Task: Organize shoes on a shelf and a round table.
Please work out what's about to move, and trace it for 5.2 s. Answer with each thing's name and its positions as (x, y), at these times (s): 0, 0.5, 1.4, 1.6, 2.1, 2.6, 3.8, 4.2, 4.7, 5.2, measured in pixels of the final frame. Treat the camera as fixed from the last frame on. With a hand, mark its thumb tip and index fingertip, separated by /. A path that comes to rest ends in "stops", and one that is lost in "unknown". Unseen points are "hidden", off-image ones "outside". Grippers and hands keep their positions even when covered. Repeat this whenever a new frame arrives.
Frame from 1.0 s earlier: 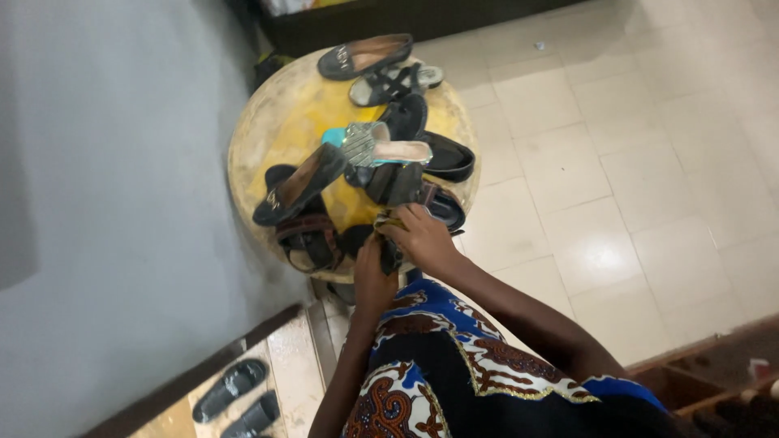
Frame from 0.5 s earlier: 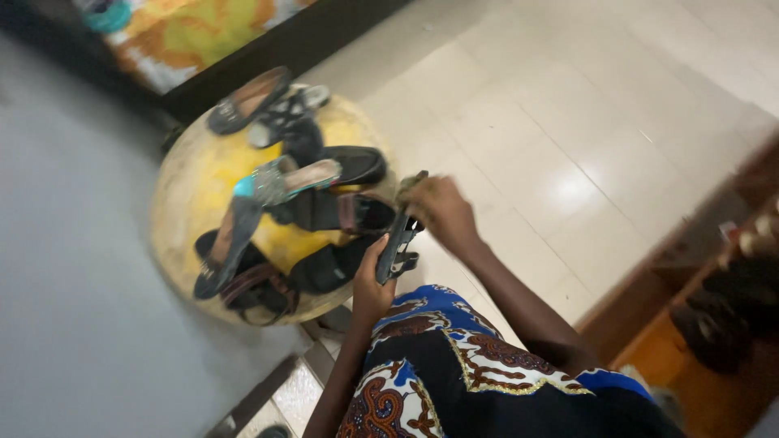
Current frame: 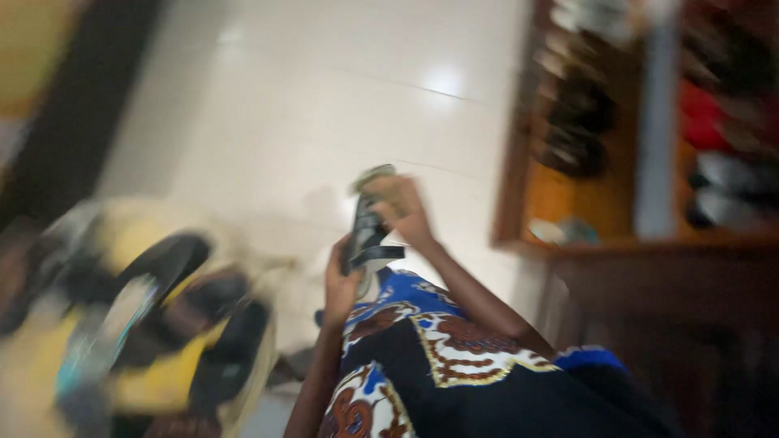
black cross-strap sandal with grey sole: (368, 236) (466, 203) (553, 147) (564, 153) (591, 165) (591, 182) (562, 195) (566, 194) (580, 183) (580, 183)
green-yellow patterned cloth: (374, 181) (537, 182) (556, 159) (561, 200) (542, 186) (542, 193) (527, 195) (529, 195) (535, 183) (550, 175)
left hand: (364, 268)/(355, 238) (440, 234)/(439, 207) (526, 150)/(529, 152) (543, 152)/(543, 156) (561, 175)/(560, 174) (554, 187)/(558, 191) (540, 198)/(543, 195) (541, 189)/(539, 190) (541, 183)/(536, 189) (553, 174)/(541, 178)
right hand: (375, 206)/(376, 184) (538, 187)/(545, 170) (536, 170)/(543, 150) (564, 200)/(572, 195) (566, 178)/(554, 180) (561, 192)/(556, 192) (546, 197)/(554, 203) (545, 194)/(557, 200) (557, 174)/(561, 182) (572, 161)/(574, 176)

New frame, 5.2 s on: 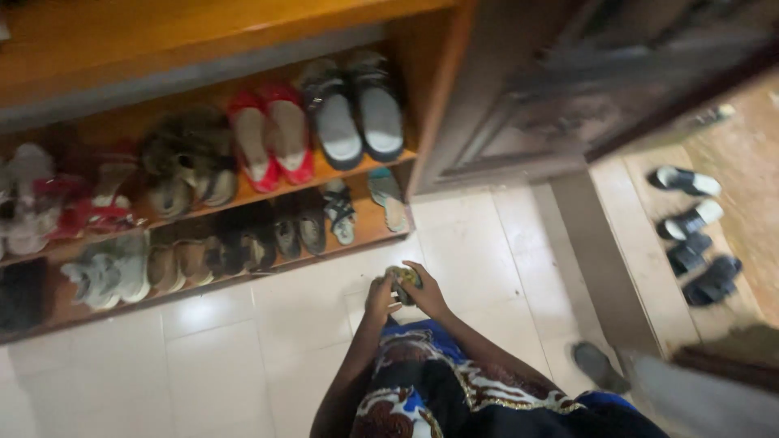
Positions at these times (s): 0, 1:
green-yellow patterned cloth: (403, 282) (628, 406)
left hand: (392, 273)/(391, 276) (607, 377)/(599, 376)
right hand: (400, 281)/(403, 264) (648, 420)/(672, 411)

